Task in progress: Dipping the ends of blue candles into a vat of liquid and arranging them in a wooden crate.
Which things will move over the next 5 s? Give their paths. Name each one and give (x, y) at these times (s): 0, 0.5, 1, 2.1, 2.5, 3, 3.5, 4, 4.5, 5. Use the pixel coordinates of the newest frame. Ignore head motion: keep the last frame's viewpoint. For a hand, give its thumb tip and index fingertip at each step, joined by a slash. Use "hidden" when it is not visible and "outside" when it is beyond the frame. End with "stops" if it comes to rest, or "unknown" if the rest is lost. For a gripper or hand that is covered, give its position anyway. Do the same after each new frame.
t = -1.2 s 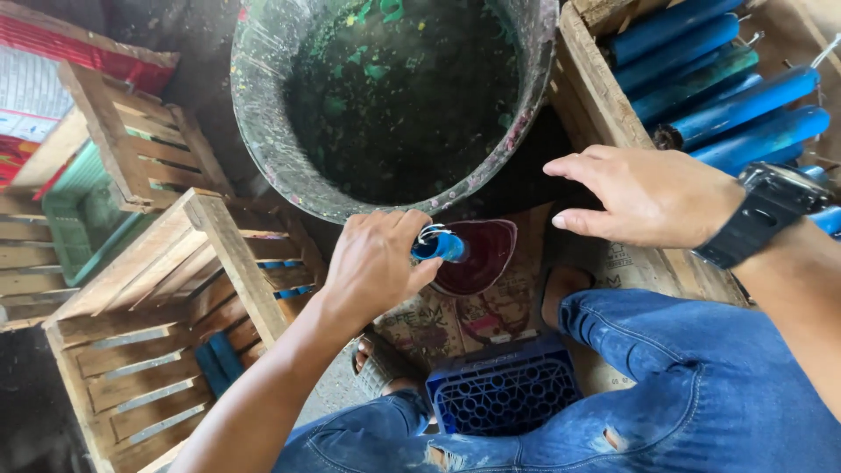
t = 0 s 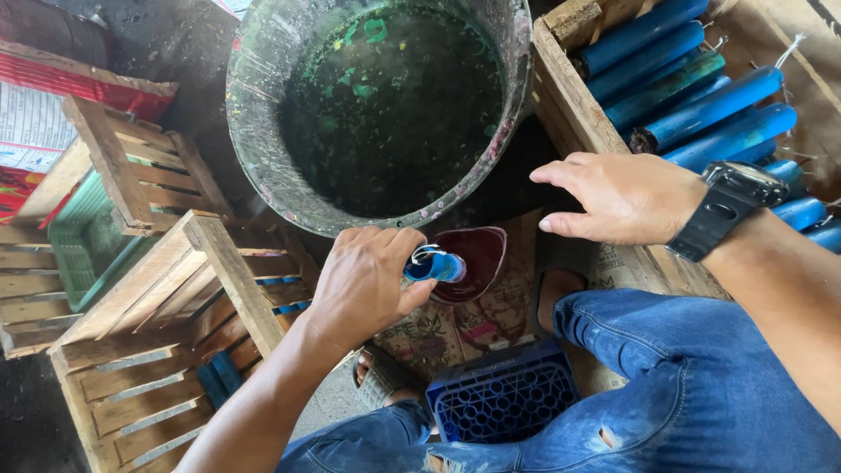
blue candle with a pink tip: (438, 265) (386, 199) (402, 173) (359, 161) (413, 218) (466, 250) (461, 247) (450, 246) (440, 228) (392, 168)
left hand: (430, 285)/(413, 254) (366, 211)/(333, 201) (403, 177)/(385, 164) (347, 162)/(310, 153) (398, 220)/(377, 208) (469, 266)/(451, 234) (461, 259)/(447, 228) (447, 263)/(430, 221) (428, 247)/(407, 213) (383, 170)/(362, 160)

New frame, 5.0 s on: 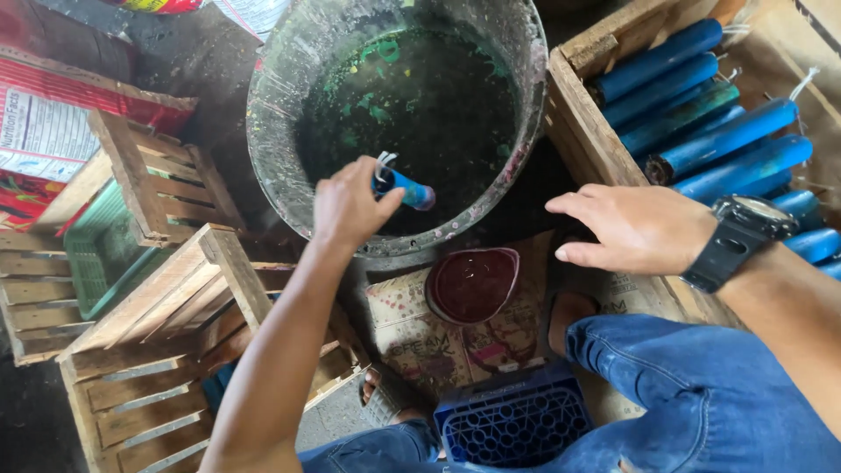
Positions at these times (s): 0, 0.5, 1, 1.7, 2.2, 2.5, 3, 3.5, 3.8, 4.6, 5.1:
blue candle with a pink tip: (406, 189) (404, 192) (380, 193) (458, 282) (473, 276) (473, 277) (457, 287) (436, 250) (392, 176) (398, 185) (386, 183)
left hand: (398, 191)/(377, 181) (404, 191)/(383, 182) (367, 194)/(335, 185) (459, 293)/(448, 258) (473, 293)/(464, 264) (467, 291)/(455, 255) (459, 303)/(442, 263) (427, 254)/(399, 234) (387, 177)/(348, 164) (394, 182)/(374, 169) (378, 183)/(348, 172)

